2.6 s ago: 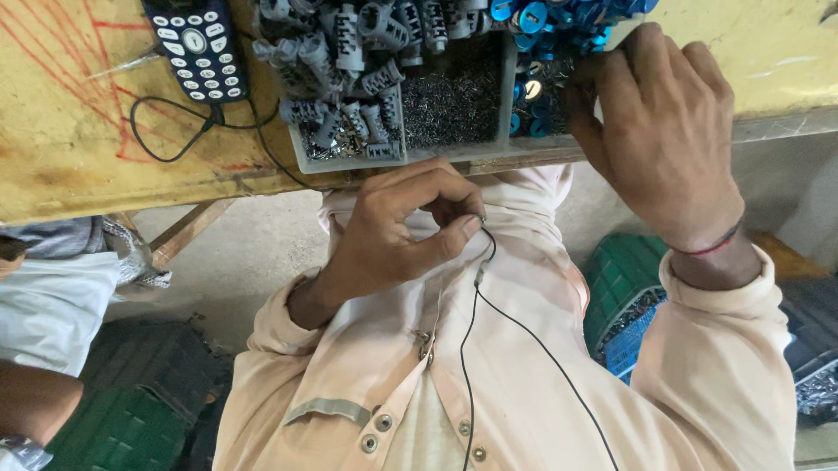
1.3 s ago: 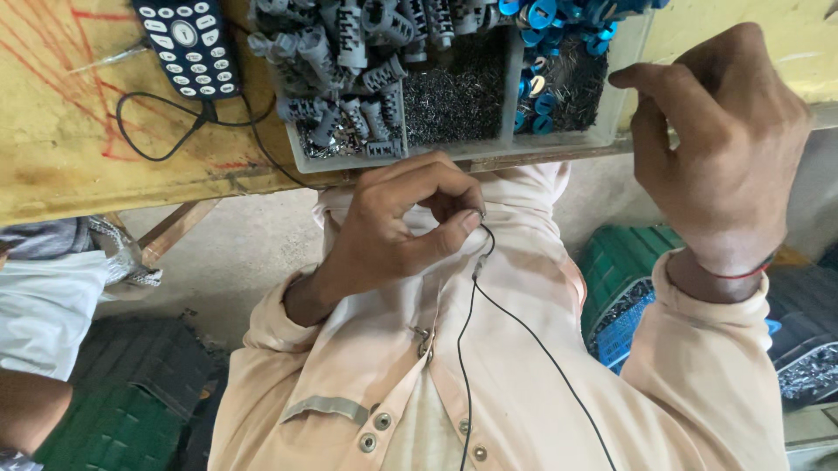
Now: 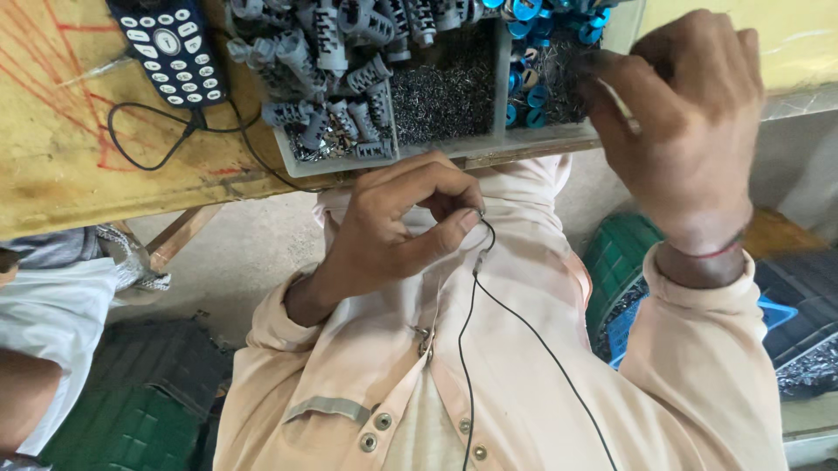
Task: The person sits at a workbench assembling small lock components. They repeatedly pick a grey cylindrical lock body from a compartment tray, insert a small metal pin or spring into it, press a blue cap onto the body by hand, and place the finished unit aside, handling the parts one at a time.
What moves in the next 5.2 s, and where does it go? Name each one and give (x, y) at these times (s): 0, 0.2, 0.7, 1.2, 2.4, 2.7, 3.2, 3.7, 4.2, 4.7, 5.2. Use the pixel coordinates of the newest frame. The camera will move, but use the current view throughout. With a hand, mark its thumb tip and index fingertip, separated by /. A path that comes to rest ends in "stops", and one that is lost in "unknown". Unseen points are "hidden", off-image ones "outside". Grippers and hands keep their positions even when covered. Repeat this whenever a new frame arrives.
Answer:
tiny metal shutter with spring: (481, 212) (480, 217) (477, 221) (474, 218) (391, 177) (410, 179) (419, 173) (411, 196) (464, 190) (446, 215) (454, 218)
left hand: (470, 216)/(472, 204) (469, 217)/(471, 205) (466, 223)/(465, 209) (461, 220)/(463, 207) (382, 180)/(382, 167) (397, 184)/(403, 170) (406, 175)/(410, 164) (401, 195)/(404, 185) (451, 198)/(458, 182) (434, 222)/(439, 210) (445, 223)/(443, 206)
right hand: (617, 108)/(608, 83) (586, 96)/(590, 79) (598, 99)/(609, 88) (609, 112)/(654, 97) (557, 138)/(588, 101) (499, 240)/(471, 221) (472, 260)/(420, 229) (483, 278)/(429, 224) (516, 200)/(515, 160) (498, 123)/(467, 108) (479, 104)/(491, 87)

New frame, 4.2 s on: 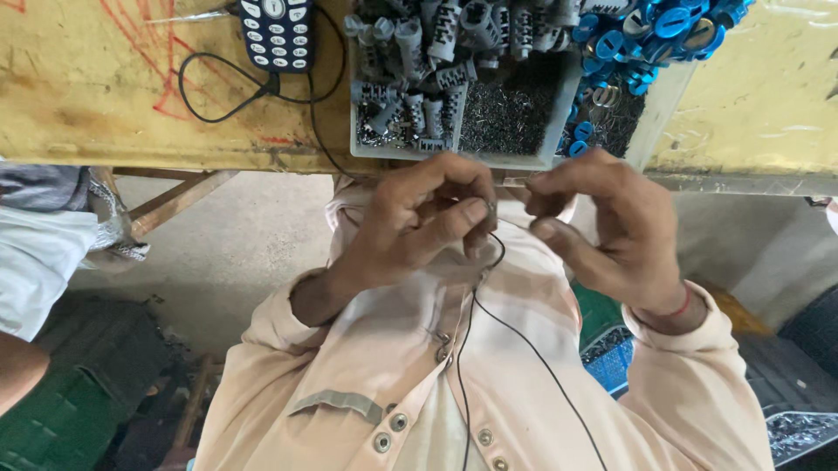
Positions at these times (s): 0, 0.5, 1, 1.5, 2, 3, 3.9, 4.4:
tiny metal shutter with spring: (491, 205) (467, 227) (476, 230) (483, 228) (484, 231) stops
left hand: (479, 210)/(485, 197) (455, 231)/(461, 221) (467, 233)/(467, 217) (474, 231)/(474, 216) (472, 235)/(475, 220) (476, 235)/(476, 221) stops
right hand: (537, 223)/(545, 185) (528, 152)/(504, 132) (515, 130)/(532, 117) (518, 138)/(499, 120) (516, 129)/(527, 111) (547, 127)/(552, 106) (544, 122)/(516, 112) (558, 139)/(565, 123)

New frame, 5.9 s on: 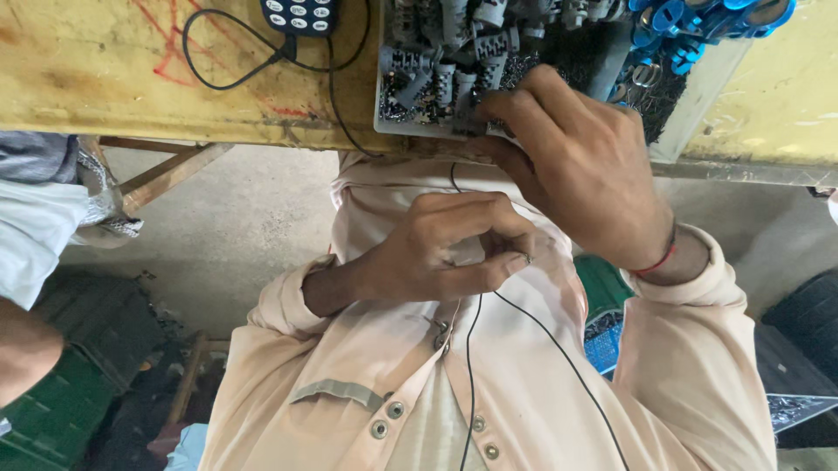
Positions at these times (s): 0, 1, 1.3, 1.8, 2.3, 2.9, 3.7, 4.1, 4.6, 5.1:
grey cylindrical lock body: (469, 124) (529, 199) (521, 186) (530, 196) (538, 205) (546, 200) (519, 205) (531, 202) (519, 215) (625, 152)
blue lock cap: hidden hidden hidden hidden (655, 99) (553, 201) (532, 209) (542, 206) (528, 218) (631, 161)
pair of black-headed keys on a ring: hidden hidden hidden hidden hidden hidden hidden (751, 169) (548, 214) (565, 220)
tiny metal shutter with spring: (528, 259) (517, 195) hidden hidden hidden hidden hidden hidden hidden hidden
left hand: (516, 261)/(521, 250) (512, 203)/(496, 198) (515, 210)/(504, 183) (515, 229)/(538, 211) (509, 224)/(526, 215) (521, 217)/(525, 211) (505, 216)/(524, 187) (511, 212)/(537, 184) (503, 221)/(519, 189) (500, 243)/(523, 216)
right hand: (485, 150)/(498, 119) (537, 185)/(528, 176) (531, 190)/(527, 168) (647, 93)/(652, 84) (672, 108)/(682, 109) (569, 205)/(573, 192) unknown

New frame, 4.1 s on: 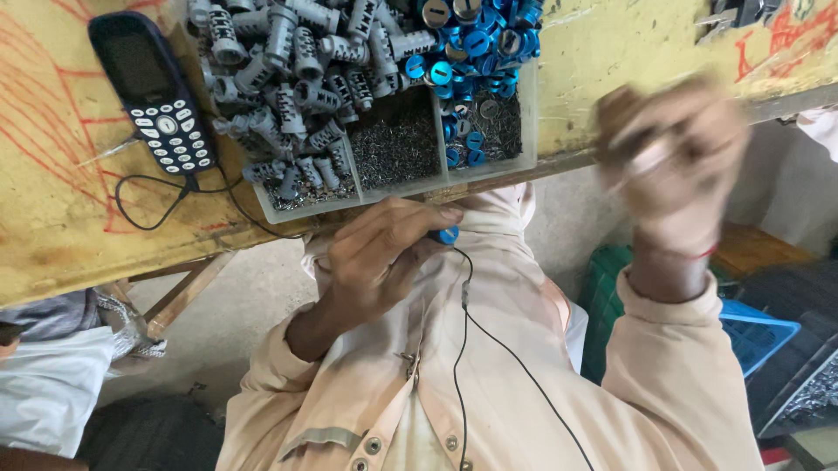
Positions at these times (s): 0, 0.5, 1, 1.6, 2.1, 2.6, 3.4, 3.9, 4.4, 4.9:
grey cylindrical lock body: (436, 234) (436, 247) (501, 168) (595, 53) stops
blue lock cap: (448, 234) (445, 247) (511, 173) (606, 67) stops
pair of black-headed keys on a ring: (635, 141) (463, 238) (488, 236) (621, 89) stops
tiny metal shutter with spring: hidden hidden hidden hidden hidden hidden hidden (419, 194) (443, 194) (442, 212)
left hand: (442, 244)/(444, 215) (441, 253)/(434, 224) (455, 271)/(462, 242) (320, 209)/(327, 186) (318, 214)/(320, 204) (315, 208)/(317, 200) (320, 216)/(317, 195) (405, 204)/(401, 190) (435, 201)/(426, 182) (431, 222)/(429, 206)
right hand: (628, 138)/(619, 141) (487, 236)/(467, 218) (500, 254)/(452, 211) (527, 137)/(518, 120) (443, 155)/(443, 144) (433, 155)/(437, 142) (433, 159)/(434, 146) (463, 156)/(459, 154) (453, 184)/(447, 192) (443, 201)/(441, 181)

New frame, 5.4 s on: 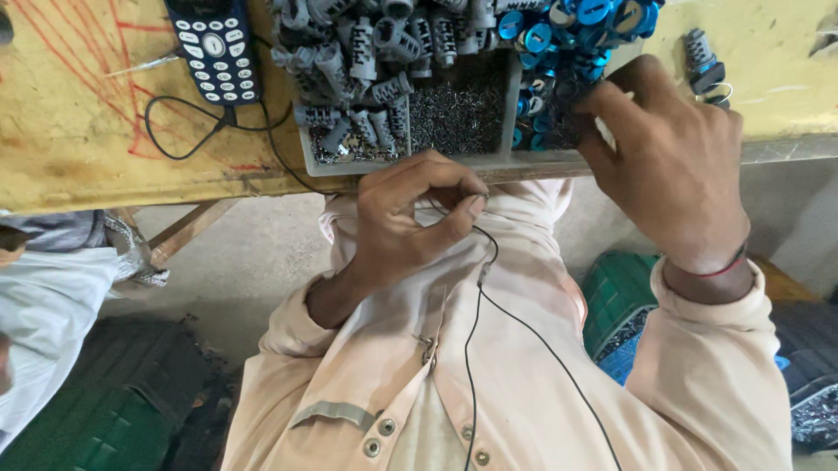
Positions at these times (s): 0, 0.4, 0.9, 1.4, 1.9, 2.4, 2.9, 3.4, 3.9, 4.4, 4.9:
grey cylindrical lock body: (382, 128) (382, 128) (382, 128) (382, 128) (382, 128) (382, 128) (382, 128) (384, 130) (460, 216) (459, 211) (469, 200)
tiny metal shutter with spring: (486, 196) (504, 191) (496, 193) (491, 193) (494, 200) (493, 191) (488, 243) (490, 270) (476, 210) (466, 202) (469, 192)
left hand: (476, 200)/(476, 189) (493, 199)/(494, 184) (479, 198)/(490, 188) (475, 201)/(484, 185) (478, 205)/(483, 185) (477, 198)/(483, 179) (474, 249)/(481, 238) (477, 273)/(481, 263) (461, 221)/(457, 212) (463, 210)/(451, 204) (457, 200)/(450, 198)
right hand: (581, 127)/(589, 116) (531, 174)/(549, 160) (518, 198)/(520, 188) (499, 204)/(514, 188) (503, 205)/(514, 189) (499, 194)/(511, 182) (496, 217)/(497, 187) (411, 139)/(416, 108) (473, 218)/(480, 184) (505, 193)/(468, 182) (494, 194)/(486, 172)

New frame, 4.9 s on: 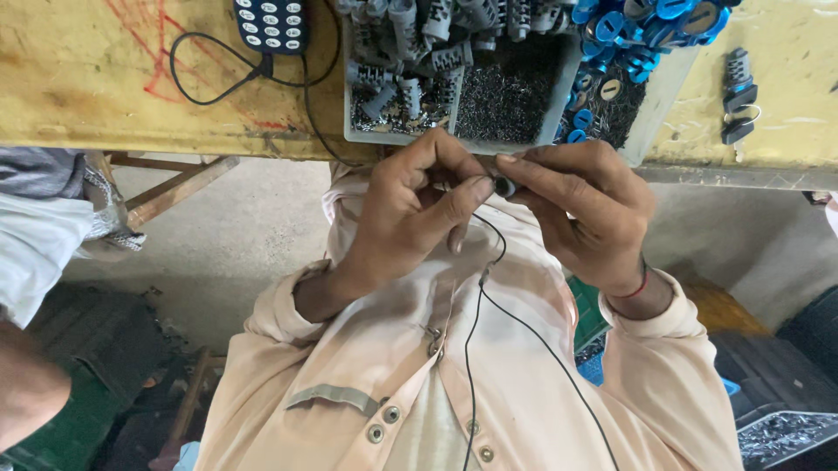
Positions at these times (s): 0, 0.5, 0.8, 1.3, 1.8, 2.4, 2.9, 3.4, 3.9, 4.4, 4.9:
grey cylindrical lock body: (737, 65) (737, 65) (737, 65) (737, 65) (737, 65) (737, 65) (739, 72) (592, 176) (523, 170) hidden hidden
grey cylindrical lock body: (504, 186) (493, 187) (503, 200) (526, 199) (526, 192) (525, 199) (524, 206) (514, 215) (504, 223) hidden hidden
blue lock cap: (740, 85) (740, 85) (740, 85) (740, 85) (740, 85) (740, 85) (755, 80) (572, 185) (526, 179) hidden hidden
blue lock cap: hidden hidden hidden (596, 171) (536, 192) (530, 200) (524, 208) (518, 206) (512, 205) hidden hidden
pair of black-headed keys on a ring: (740, 114) (740, 114) (740, 114) (740, 114) (740, 114) (740, 114) (786, 106) (538, 206) (527, 204) hidden hidden
left hand: (481, 189)/(470, 187) (489, 197)/(471, 188) (492, 219)/(492, 196) (497, 232)/(518, 209) (503, 211)/(496, 207) (520, 243)/(534, 208) (521, 218)/(532, 179) (494, 220)/(508, 194) (511, 229)/(508, 201) (387, 127)/(384, 118) (371, 123)/(377, 119)
right hand: (512, 189)/(513, 164) (519, 188)/(508, 173) (528, 188)/(535, 155) (618, 180)/(620, 154) (556, 192)/(565, 180) (511, 232)/(525, 182) (750, 148)/(793, 129) (519, 218)/(550, 218) (511, 250)/(547, 202) (552, 139)/(571, 112) (520, 121)/(524, 110)

